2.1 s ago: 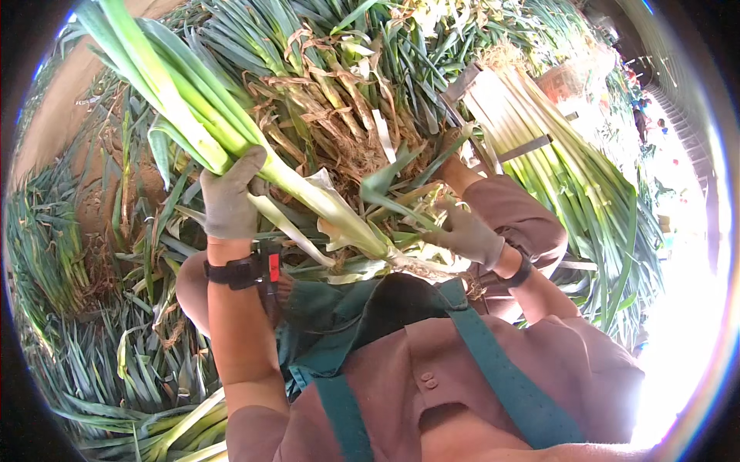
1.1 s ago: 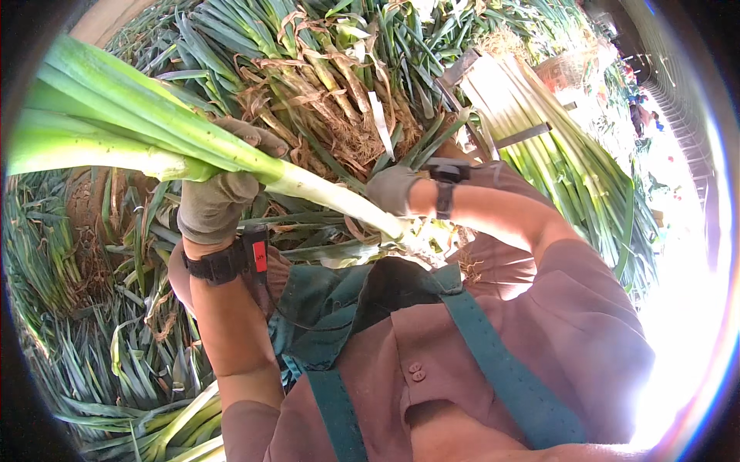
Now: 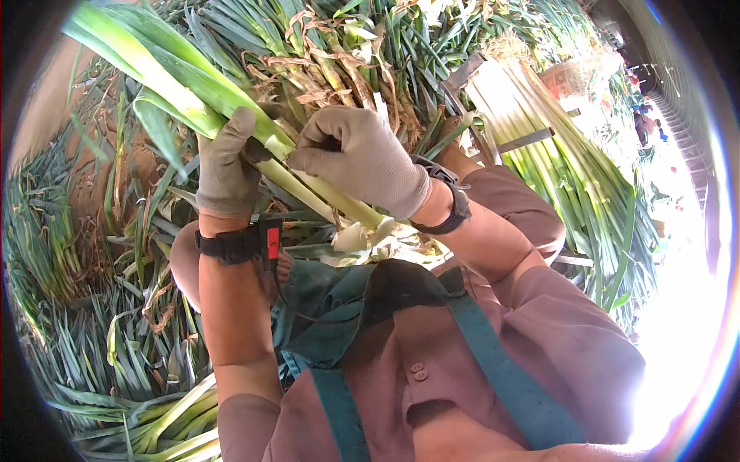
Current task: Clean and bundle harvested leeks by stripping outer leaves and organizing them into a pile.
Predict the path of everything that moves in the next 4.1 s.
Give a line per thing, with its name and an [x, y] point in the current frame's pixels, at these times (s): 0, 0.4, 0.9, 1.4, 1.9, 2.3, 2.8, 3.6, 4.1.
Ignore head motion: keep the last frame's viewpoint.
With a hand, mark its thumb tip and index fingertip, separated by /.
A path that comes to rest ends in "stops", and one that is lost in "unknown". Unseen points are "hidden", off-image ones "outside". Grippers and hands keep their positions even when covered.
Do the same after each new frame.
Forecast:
pair of leeks: [257, 139] [231, 145] [255, 139] [199, 124] [114, 188] [110, 157] [86, 135] [126, 203] [132, 242]
left hand: [244, 105]/[250, 101] [204, 103]/[207, 106] [249, 96]/[254, 97] [143, 68]/[148, 74] [81, 182]/[94, 185] [72, 155]/[84, 149] unknown
right hand: [304, 161]/[311, 153] [394, 206]/[395, 187] [307, 217]/[293, 209] [405, 256]/[338, 249] [519, 249]/[502, 234] [368, 178]/[376, 143] [270, 147]/[259, 149] [236, 193]/[238, 142] [252, 209]/[250, 182]

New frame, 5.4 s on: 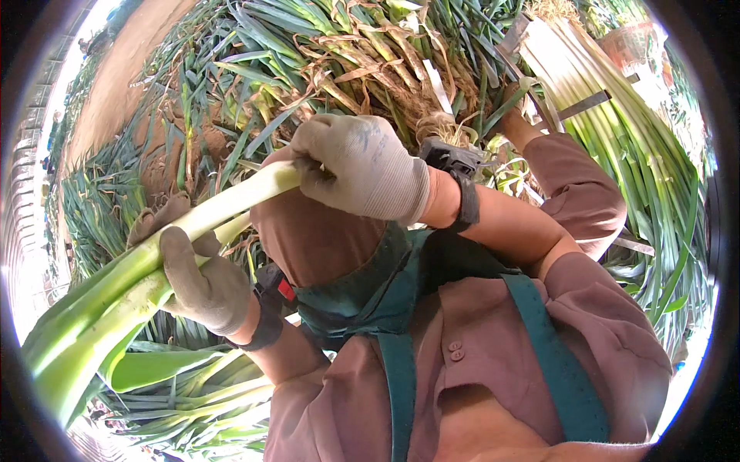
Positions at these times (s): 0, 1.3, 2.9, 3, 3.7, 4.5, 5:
pair of leeks: [199, 229] [200, 250] [212, 272] [213, 272] [203, 239] [141, 220] [306, 2]
left hand: [165, 229]/[147, 214] [132, 269]/[124, 275] [174, 329]/[145, 318] [174, 330]/[145, 318] [147, 326]/[136, 308] [106, 242]/[105, 227] [210, 18]/[231, 3]
right hand: [305, 165]/[311, 155] [304, 199]/[308, 184] [329, 144]/[341, 125] [328, 157]/[339, 137] [472, 89]/[477, 88] [472, 92]/[472, 89] outside

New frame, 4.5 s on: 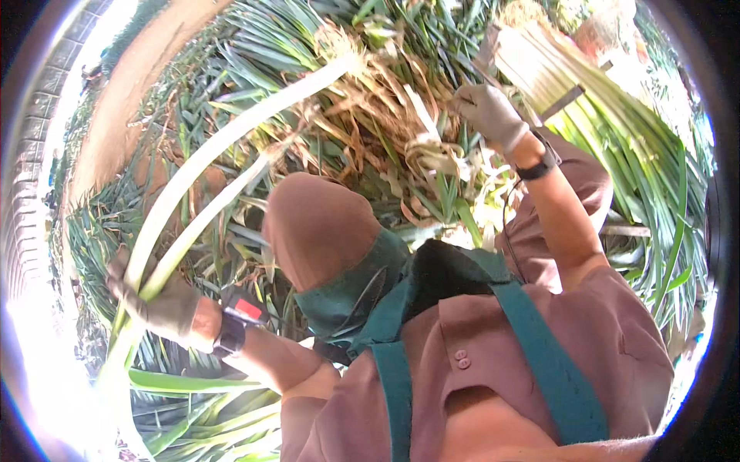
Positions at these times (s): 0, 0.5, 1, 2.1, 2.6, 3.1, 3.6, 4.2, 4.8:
pair of leeks: [156, 248] [291, 45] outside [230, 43] [194, 110] [217, 65] [268, 17] outside [229, 19]
left hand: [123, 267]/[121, 254] [209, 63]/[226, 48] unknown
right hand: [455, 109]/[455, 105] [310, 43]/[272, 38] outside [283, 79]/[295, 68] [273, 113]/[277, 98] [272, 98]/[279, 80] [271, 63]/[295, 49] [296, 32]/[288, 14] [275, 62]/outside

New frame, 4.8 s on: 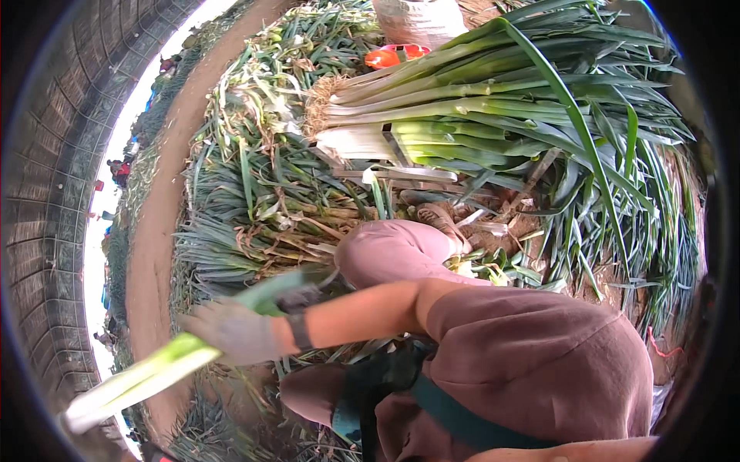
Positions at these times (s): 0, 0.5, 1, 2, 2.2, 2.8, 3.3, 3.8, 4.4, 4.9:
pair of leeks: [179, 356] [53, 91] outside [452, 33] [453, 28] [446, 23] [450, 50] [442, 62] [441, 63] [454, 59]
left hand: [134, 314]/[117, 302] [170, 223]/[148, 200] [297, 145]/[298, 138] [384, 88]/[382, 84] [412, 73]/[413, 72] [435, 89]/[425, 82] [400, 90]/[393, 92] [381, 100]/[373, 97] [366, 87]/[366, 88] [369, 85]/[369, 87]
right hand: [212, 351]/[179, 319] outside outside [529, 32]/outside [528, 27]/outside [504, 8]/outside [501, 37]/[473, 26] [485, 51]/[455, 41] [473, 59]/[446, 50] [499, 55]/[509, 45]

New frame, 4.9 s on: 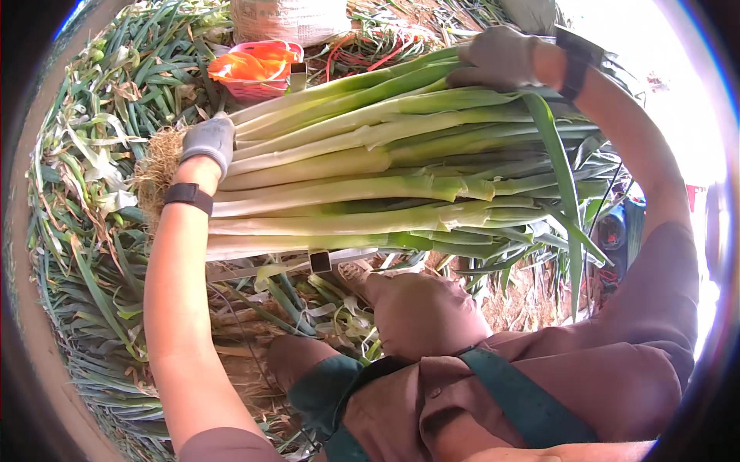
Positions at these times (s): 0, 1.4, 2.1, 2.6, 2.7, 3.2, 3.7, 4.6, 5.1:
pair of leeks: [376, 87] [353, 91] hidden hidden hidden hidden hidden hidden hidden
single leek: hidden hidden hidden hidden hidden hidden hidden [199, 414] outside
left hand: [223, 126]/[221, 126] [233, 172]/[217, 135] [241, 159]/[223, 131] [230, 161]/[212, 132] [210, 170]/[188, 146] outside outside outside outside
right hand: [459, 94]/[463, 73] [395, 122]/[362, 110] [542, 213]/[563, 159] [552, 194]/[574, 154] [571, 219]/[593, 185] [442, 409]/[425, 426] [287, 429]/[273, 413] [238, 412]/[231, 407] [429, 435]/[408, 436]

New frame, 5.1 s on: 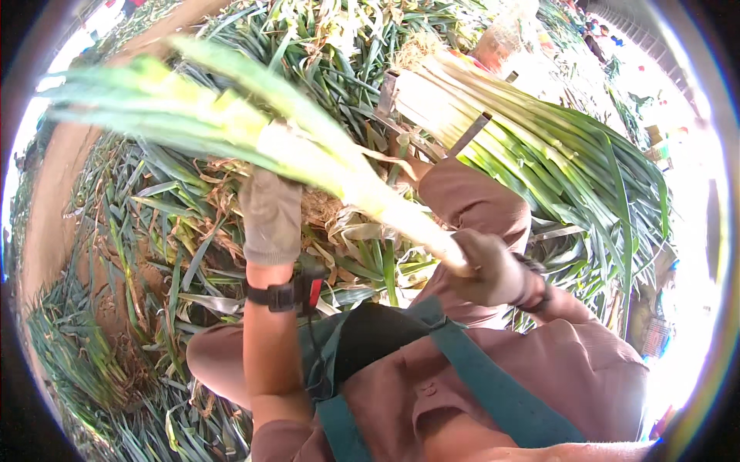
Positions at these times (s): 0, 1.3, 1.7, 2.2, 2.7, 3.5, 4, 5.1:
single leek: [306, 159] [272, 225] [271, 218] [276, 199] [234, 234] [229, 246] [232, 235] [235, 244]
left hand: [271, 169]/[281, 147] [265, 222]/[258, 207] [270, 221]/[260, 212] [248, 256]/[244, 248] [201, 223]/[208, 209] [201, 239]/[211, 229] [212, 220]/[215, 216] [208, 240]/[216, 226]
right hand: [452, 275]/[447, 242] [422, 272]/[427, 246] [333, 277]/[337, 269] [349, 254]/[338, 259] [263, 262]/[261, 234] [343, 280]/[346, 263] [269, 262]/[271, 254] [279, 265]/[290, 260]

